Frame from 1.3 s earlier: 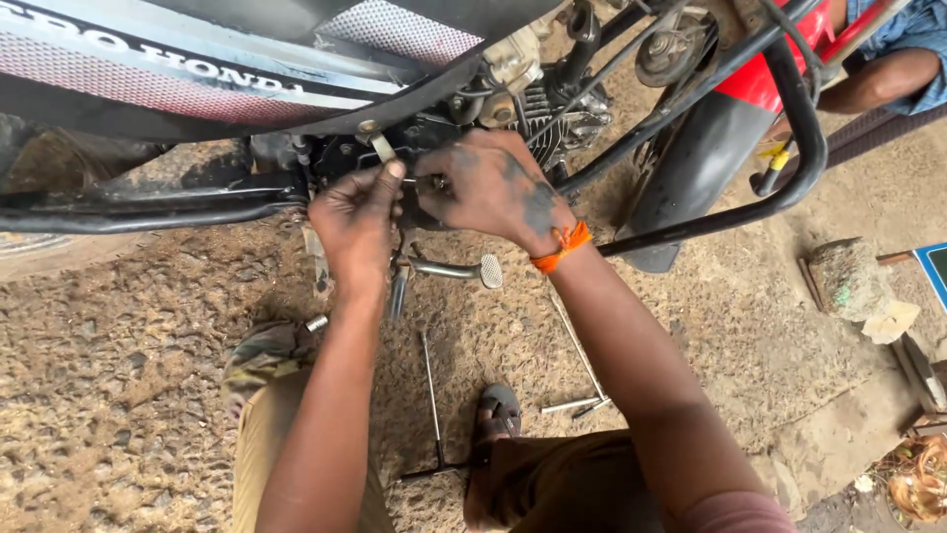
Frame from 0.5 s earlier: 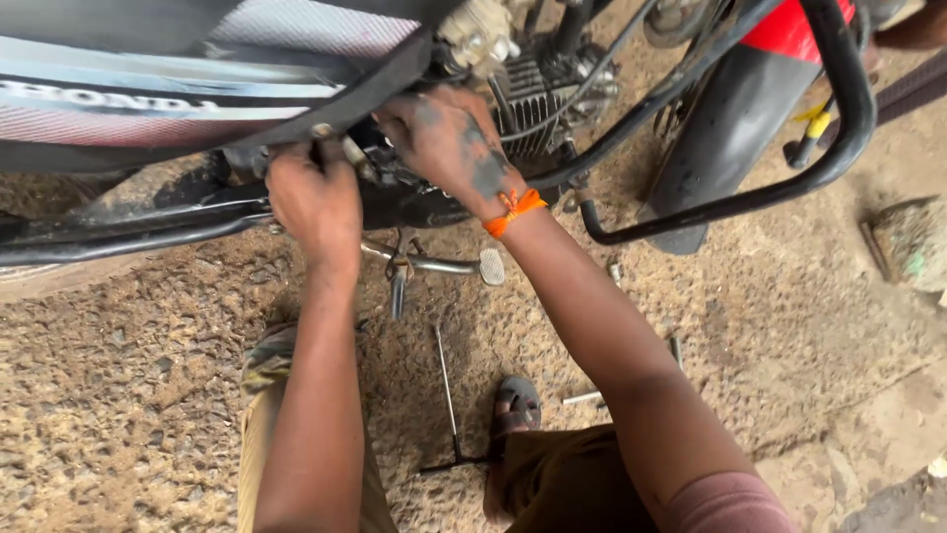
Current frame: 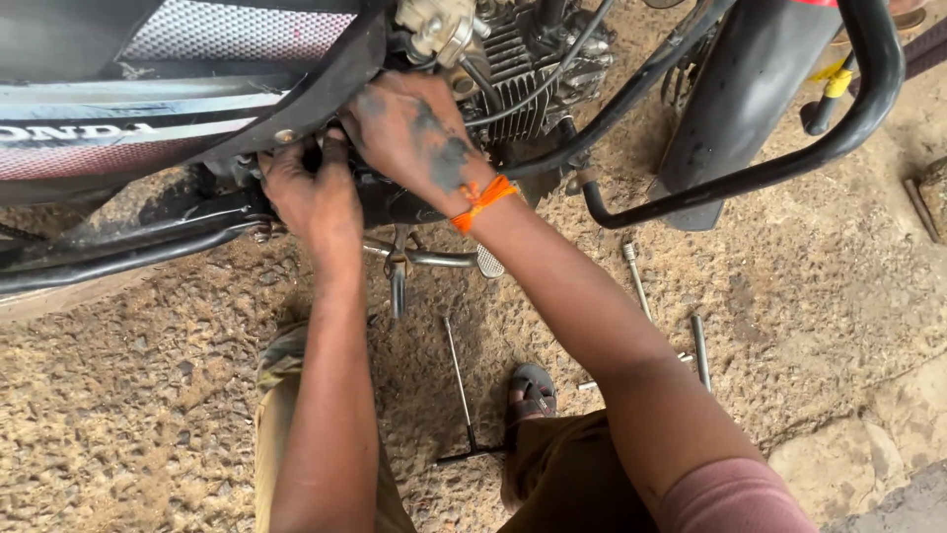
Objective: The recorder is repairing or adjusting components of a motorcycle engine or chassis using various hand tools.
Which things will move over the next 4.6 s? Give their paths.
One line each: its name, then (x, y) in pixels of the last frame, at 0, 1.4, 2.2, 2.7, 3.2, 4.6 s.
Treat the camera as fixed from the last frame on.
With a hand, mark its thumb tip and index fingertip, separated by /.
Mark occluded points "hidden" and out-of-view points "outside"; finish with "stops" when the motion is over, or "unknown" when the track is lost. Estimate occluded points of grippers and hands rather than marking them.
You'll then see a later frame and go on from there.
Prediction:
clutch cable with metal adjuster and bracket: hidden (392, 130) (385, 116) (386, 117) (412, 117) (431, 90)
left hand: (336, 136)/(332, 132) (352, 159)/(309, 135) (350, 132)/(331, 111) (360, 137)/(335, 114) (392, 111)/(382, 107) (400, 101)/(380, 104)
right hand: (344, 113)/(359, 112) (407, 159)/(397, 114) (402, 127)/(404, 104) (409, 125)/(407, 99) (426, 128)/(424, 111) (524, 172)/(513, 168)

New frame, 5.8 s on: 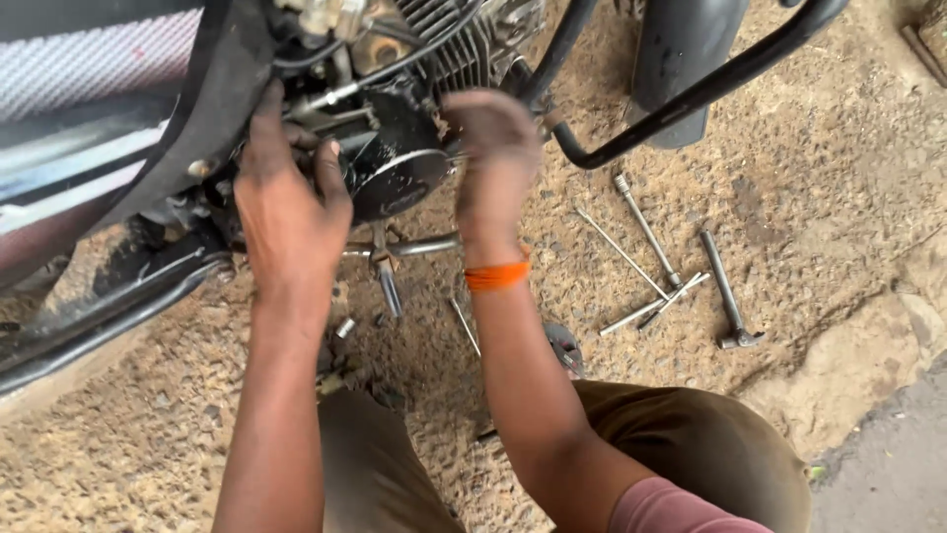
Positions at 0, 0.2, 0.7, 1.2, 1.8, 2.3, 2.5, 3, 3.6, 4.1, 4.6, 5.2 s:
T-handle socket wrench with black crossbar: (475, 345) (475, 345) (475, 345) (475, 345) (475, 345) (479, 379) (447, 355) (369, 301) (380, 288) (384, 284) (378, 290) (349, 307)
clutch cable with metal adjuster and bracket: (333, 98) (280, 120) stops
left hand: (315, 152)/(274, 96) (374, 223)/(363, 188) (323, 228)/(296, 201) (299, 236)/(271, 204) (275, 233)/(269, 245) (284, 299)/(278, 293) (400, 339)/(418, 338) (377, 272)/(388, 242) (425, 324)/(440, 311) (445, 328)/(447, 322) (450, 344)/(452, 337) (423, 368)/(429, 346)
right hand: (484, 105)/(462, 98) (458, 180)/(466, 157) (309, 228)/(297, 190) (313, 190)/(299, 168) (417, 213)/(438, 209) (487, 393)/(496, 377) (490, 425)/(511, 374) (416, 395)/(414, 351) (492, 424)/(434, 450) (449, 528)/outside (443, 524)/outside (440, 526)/outside

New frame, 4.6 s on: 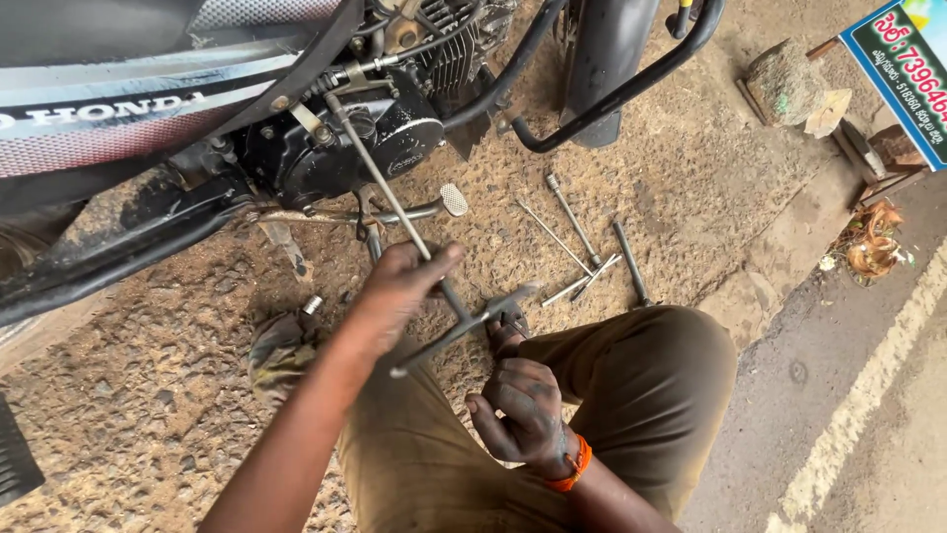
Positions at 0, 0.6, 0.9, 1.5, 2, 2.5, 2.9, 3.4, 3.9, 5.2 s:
T-handle socket wrench with black crossbar: (402, 218) (395, 214) (398, 212) (400, 203) (400, 202) (402, 213) (457, 216) (473, 183) (483, 187) (466, 183)
left hand: (456, 269)/(453, 269) (448, 273)/(445, 263) (442, 261)/(445, 249) (443, 243)/(438, 239) (435, 233)/(444, 216) (433, 219)/(447, 221) (431, 182)/(423, 151) (461, 193)/(445, 151) (510, 234)/(522, 218) (509, 232)/(504, 241)
right hand: (472, 398)/(485, 406) (469, 401)/(489, 412) (468, 402)/(488, 413) (466, 385)/(484, 390) (513, 291)/(494, 287) (449, 308)/(442, 315) (497, 295)/(493, 272) (525, 277)/(528, 251) (582, 276)/(534, 336) (528, 330)/(530, 358)

